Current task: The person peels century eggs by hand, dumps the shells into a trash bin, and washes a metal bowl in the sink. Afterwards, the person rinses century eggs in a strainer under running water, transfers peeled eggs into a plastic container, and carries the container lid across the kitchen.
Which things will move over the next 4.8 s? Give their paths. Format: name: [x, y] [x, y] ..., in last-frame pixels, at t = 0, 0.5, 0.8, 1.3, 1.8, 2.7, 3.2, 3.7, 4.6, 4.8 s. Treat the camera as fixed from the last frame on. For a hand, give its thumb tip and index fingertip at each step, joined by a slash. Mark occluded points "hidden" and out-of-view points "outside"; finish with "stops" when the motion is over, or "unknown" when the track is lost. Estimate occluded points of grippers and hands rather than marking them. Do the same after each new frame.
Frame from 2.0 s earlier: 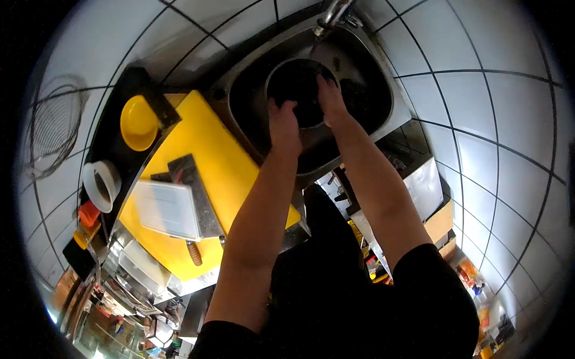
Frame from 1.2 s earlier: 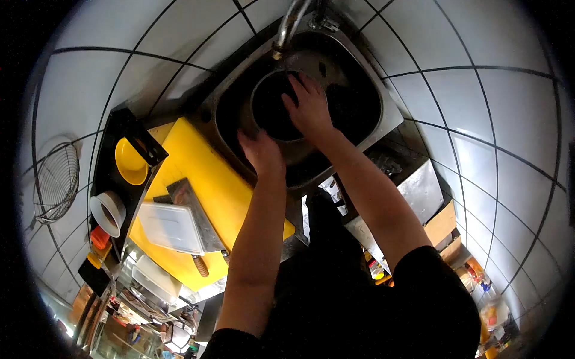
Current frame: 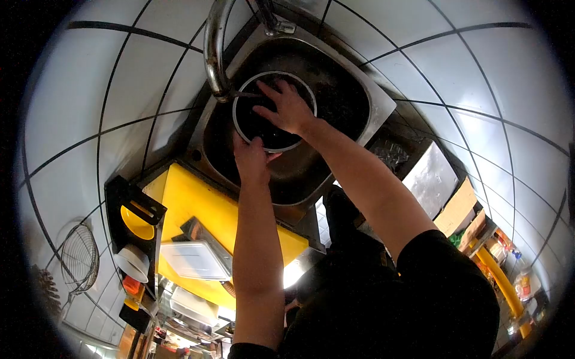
round metal bowl: [274, 111] [275, 109] [268, 116] [254, 124] [265, 116] [262, 119] [264, 114] [264, 114] [262, 118] [260, 120]
left hand: [261, 138]/[247, 121] [267, 137]/[253, 121] [263, 144]/[234, 122] [260, 150]/[221, 125] [261, 141]/[234, 126] [213, 110]/[239, 108] [217, 118]/[243, 104] [214, 125]/[243, 115] [230, 138]/[232, 135] [227, 130]/[237, 126]
right hand: [256, 110]/[262, 83] [256, 107]/[262, 80] [254, 111]/[260, 85] [253, 115]/[258, 89] [252, 115]/[258, 87] [274, 82]/[269, 61] [247, 98]/[242, 106] [262, 115]/[256, 109] [259, 135]/[249, 122] [279, 100]/[276, 87]

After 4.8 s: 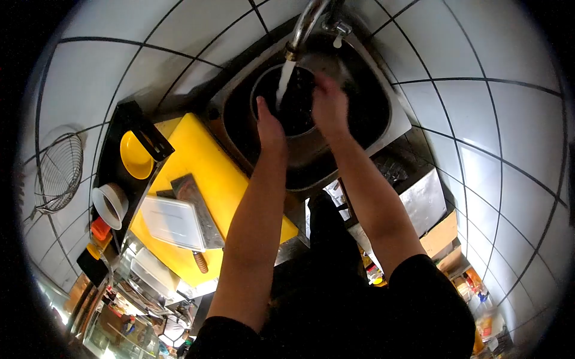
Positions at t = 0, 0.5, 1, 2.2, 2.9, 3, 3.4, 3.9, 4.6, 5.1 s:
round metal bowl: [287, 101] [291, 101] [291, 101] [290, 101] [303, 97] [303, 97] [296, 101] [288, 107] [291, 108] [292, 112]
left hand: [259, 97]/[265, 99] [250, 103]/[265, 105] [261, 83]/[272, 87] [266, 121]/[253, 111] [288, 123]/[289, 120] [289, 123]/[291, 120] [282, 129]/[266, 106] [279, 138]/[248, 114] [279, 141]/[246, 112] [277, 145]/[243, 115]
right hand: [317, 87]/[317, 75] [382, 43]/[366, 33] [302, 82]/[313, 88] [298, 95]/[313, 78] [288, 95]/[304, 67] [290, 93]/[306, 66] [282, 95]/[300, 68] [277, 102]/[297, 73] [282, 102]/[302, 76] [280, 104]/[302, 76]

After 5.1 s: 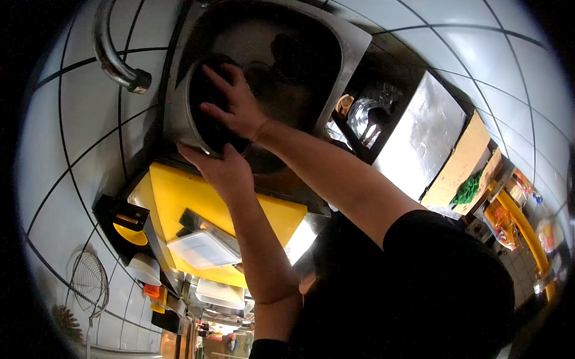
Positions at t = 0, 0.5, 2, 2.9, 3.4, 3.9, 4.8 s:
round metal bowl: [217, 109] [208, 123] [193, 187] [193, 178] [200, 197] [201, 211] [231, 340]
left hand: [225, 148]/[180, 143] [224, 162]/[178, 158] [215, 217]/[162, 213] [228, 223]/[182, 226] [230, 240]/[184, 242] [238, 239]/[196, 239] [244, 331]/[233, 328]
right hand: [201, 110]/[207, 69] [200, 128]/[202, 84] [182, 181]/[176, 123] [201, 187]/[202, 125] [206, 206]/[194, 151] [206, 223]/[184, 192] [234, 339]/[223, 339]

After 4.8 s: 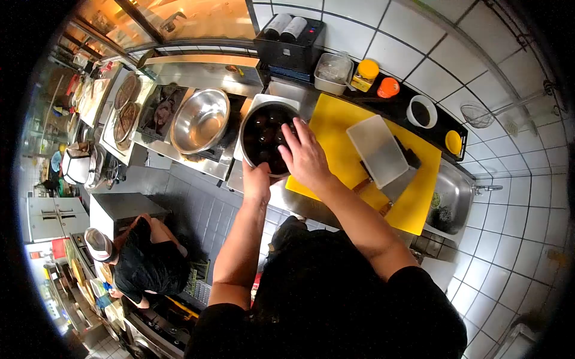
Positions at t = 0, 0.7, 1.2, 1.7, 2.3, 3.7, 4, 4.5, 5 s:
round metal bowl: [270, 138] [248, 125] [302, 138] [315, 130] [259, 125] [285, 121] stops
white rectangular plastic container: [277, 101] [285, 136] [321, 151] [320, 154] [318, 156] [323, 155] stops
batch of dark peeled century eggs: [268, 136] [253, 126] [308, 142] [324, 155] [320, 157] [325, 155] stops
curled white paper receipt: [278, 26] [278, 26] [278, 26] [278, 26] [278, 26] hidden hidden hidden [296, 26]
left hand: [268, 167]/[258, 143] [239, 151]/[231, 130] [275, 153]/[257, 126] [283, 150]/[264, 121] [251, 141]/[258, 138] outside outside outside [300, 31]/[278, 30]
right hand: [282, 148]/[287, 126] [290, 143]/[295, 145] [318, 161]/[323, 164] [325, 169]/[328, 173] [335, 173]/[338, 175] [406, 235]/[409, 232] [405, 240]/[407, 237] [404, 245]/[407, 242] [408, 235]/[412, 229]

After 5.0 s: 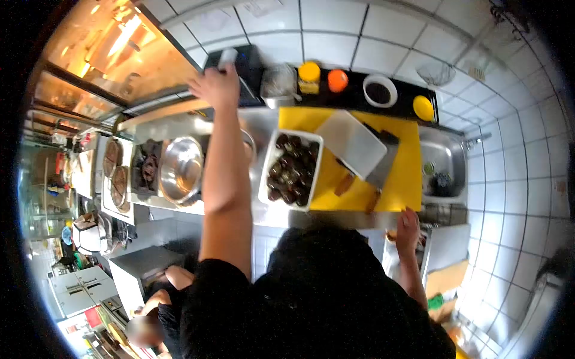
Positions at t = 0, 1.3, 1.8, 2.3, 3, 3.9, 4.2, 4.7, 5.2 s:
white rectangular plastic container: [291, 170] [291, 170] [291, 170] [291, 170] [291, 170] [291, 170] [291, 170] [288, 173] [286, 181]
translucent white plastic lid: [351, 144] [351, 144] [351, 144] [351, 144] [351, 144] [311, 165] [297, 171] [289, 169] [290, 177]
curled white paper receipt: [226, 59] [382, 162] [318, 204] [275, 237] [278, 243] [275, 232] [270, 219] hidden hidden
left hand: [230, 64]/[212, 70] [266, 213]/[258, 211] [316, 209]/[313, 202] [271, 245]/[267, 244] [267, 242]/[267, 237] [265, 229]/[265, 225] [263, 214]/[261, 216] [282, 198]/[283, 206] [279, 205]/[281, 210]
right hand: [400, 217]/[404, 210] [388, 159]/[387, 154] [332, 192]/[329, 187] [314, 159]/[318, 164] [360, 161]/[370, 139] [280, 187]/[291, 179] [292, 167]/[304, 150] [295, 131]/[302, 131] [307, 143]/[309, 141]

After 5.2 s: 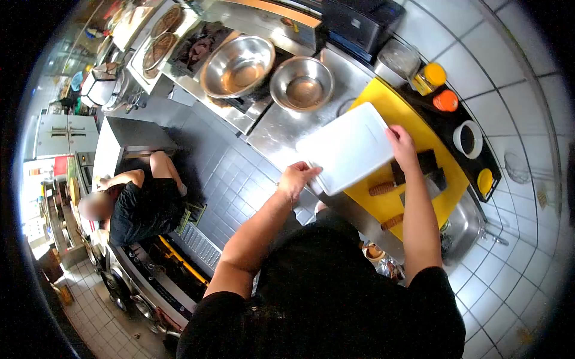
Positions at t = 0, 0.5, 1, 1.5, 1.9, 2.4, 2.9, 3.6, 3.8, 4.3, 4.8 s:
white rectangular plastic container: [346, 151] [208, 170] [114, 160] [83, 125] [73, 123] [72, 117] [70, 106] [65, 126] [64, 132] [64, 147] [61, 156]
translucent white plastic lid: [347, 148] [217, 164] [121, 156] [90, 124] [79, 122] [76, 116] [74, 107] [68, 127] [67, 133] [67, 147] [63, 157]
left hand: [322, 168]/[318, 174] [209, 185]/[212, 182] [128, 175]/[128, 178] [97, 144]/[98, 148] [86, 138]/[87, 141] [82, 127]/[83, 129] [80, 113]/[81, 115] [75, 130]/[76, 131] [73, 134]/[74, 136] [73, 146]/[75, 147] [69, 153]/[70, 154]
right hand: [387, 131]/[388, 130] [280, 137]/[285, 135] [152, 119]/[155, 118] [106, 98]/[108, 97] [88, 102]/[90, 101] [84, 98]/[86, 98] [79, 97]/[80, 97] [71, 122]/[72, 121] [70, 128]/[71, 127] [69, 147]/[70, 147] [65, 157]/[66, 157]

